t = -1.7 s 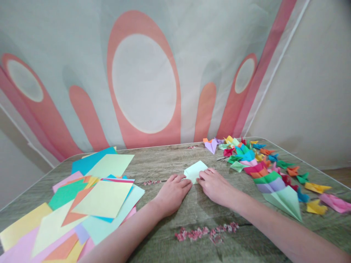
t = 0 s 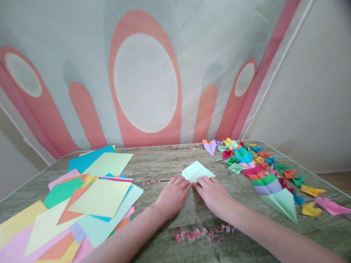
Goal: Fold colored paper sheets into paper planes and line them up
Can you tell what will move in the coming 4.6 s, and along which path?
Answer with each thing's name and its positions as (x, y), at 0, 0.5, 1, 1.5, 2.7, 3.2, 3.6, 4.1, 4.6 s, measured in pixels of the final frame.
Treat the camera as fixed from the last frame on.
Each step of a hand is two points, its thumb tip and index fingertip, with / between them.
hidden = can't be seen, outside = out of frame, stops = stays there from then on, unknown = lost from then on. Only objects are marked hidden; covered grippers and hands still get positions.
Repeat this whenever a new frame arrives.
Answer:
light green folded paper sheet: (197, 172) (197, 173) (197, 172) (196, 172) (185, 176) stops
left hand: (187, 193)/(193, 187) (186, 194)/(193, 187) (185, 193)/(193, 186) (179, 189)/(188, 183) unknown
right hand: (199, 189)/(195, 186) (213, 185)/(212, 188) (200, 190)/(196, 186) (201, 189)/(196, 186) (194, 187)/(191, 185) (200, 183)/(187, 181) (198, 184)/(190, 184) (201, 189)/(192, 189) (202, 191)/(197, 191)

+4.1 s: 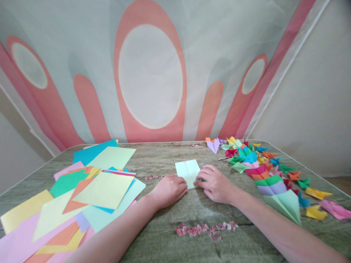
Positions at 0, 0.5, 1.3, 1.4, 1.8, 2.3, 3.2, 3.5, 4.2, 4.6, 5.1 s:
light green folded paper sheet: (189, 172) (189, 173) (188, 172) (188, 171) (191, 168) (194, 161) (192, 162) (195, 161) (196, 168) stops
left hand: (188, 191)/(186, 191) (188, 191)/(187, 191) (187, 186)/(179, 173) (187, 186)/(179, 168) (190, 179)/(174, 163) (191, 177)/(189, 178) (195, 182)/(194, 177) (193, 180)/(191, 184) (187, 181)/(190, 181) (192, 189)/(194, 183) (194, 194)/(194, 183)
right hand: (203, 186)/(195, 186) (205, 188)/(199, 188) (198, 185)/(194, 178) (198, 185)/(193, 177) (200, 178)/(196, 172) (201, 176)/(208, 158) (201, 174)/(198, 177) (201, 174)/(196, 173) (199, 176)/(206, 181) (197, 177)/(198, 173) (196, 177)/(198, 178)

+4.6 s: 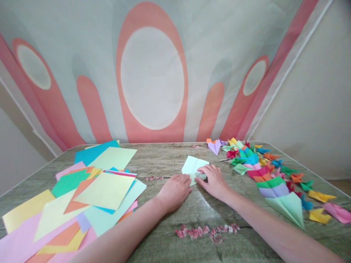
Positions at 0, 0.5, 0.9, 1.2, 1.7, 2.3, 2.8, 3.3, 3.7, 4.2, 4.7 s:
right hand: (198, 178)/(199, 174) (197, 178)/(199, 179) (197, 177)/(198, 178) (199, 177)/(197, 176) (198, 183)/(201, 184) (198, 180)/(203, 185) (197, 179)/(200, 182) stops

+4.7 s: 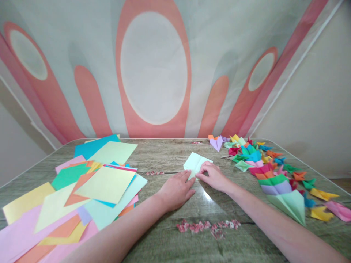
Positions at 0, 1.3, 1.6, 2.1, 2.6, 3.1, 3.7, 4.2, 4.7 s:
left hand: (195, 192)/(196, 180) (196, 193)/(196, 180) (196, 192)/(196, 179) (196, 193)/(196, 180) (194, 194)/(193, 186) (195, 194)/(193, 186) (194, 192)/(191, 188) (190, 186)/(191, 179) (193, 186)/(191, 181)
right hand: (197, 175)/(201, 177) (207, 174)/(206, 161) (201, 183)/(197, 183) (206, 182)/(204, 184) (210, 181)/(210, 184) (201, 182)/(197, 180) (201, 181)/(197, 176) (201, 181)/(197, 176) (201, 178)/(198, 176)

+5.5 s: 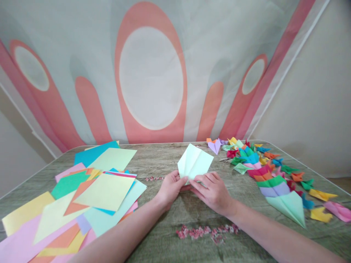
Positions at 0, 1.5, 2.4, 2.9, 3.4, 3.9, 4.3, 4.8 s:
light green folded paper sheet: (195, 162) (190, 163) (188, 165) (192, 170) (197, 172) (198, 173) (198, 166) (196, 167)
left hand: (191, 178)/(190, 174) (191, 180)/(193, 175) (191, 179)/(185, 173) (190, 179)/(181, 167) (185, 187)/(188, 174) (189, 187)/(191, 186) (183, 174)/(184, 177) (186, 178)/(182, 171)
right hand: (195, 188)/(190, 182) (198, 177)/(203, 173) (203, 181)/(198, 168) (198, 187)/(192, 186) (195, 185)/(193, 185) (193, 188)/(192, 188) (201, 185)/(195, 180) (197, 186)/(192, 184)

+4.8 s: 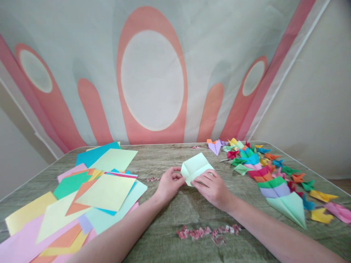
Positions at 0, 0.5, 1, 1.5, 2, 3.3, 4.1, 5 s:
light green folded paper sheet: (197, 168) (194, 174) (194, 176) (191, 172) stops
left hand: (187, 179)/(183, 172) (182, 184)/(184, 175) (188, 192)/(188, 190) (189, 192)/(192, 185) (191, 195)/(194, 185) (189, 190)/(189, 184) (193, 189)/(190, 192) (191, 189)/(192, 187)
right hand: (197, 186)/(192, 185) (195, 189)/(193, 190) (200, 190)/(197, 190) (197, 179)/(199, 181) (196, 177)/(199, 180) (197, 182)/(196, 178) (198, 185)/(198, 185) (195, 182)/(199, 182)

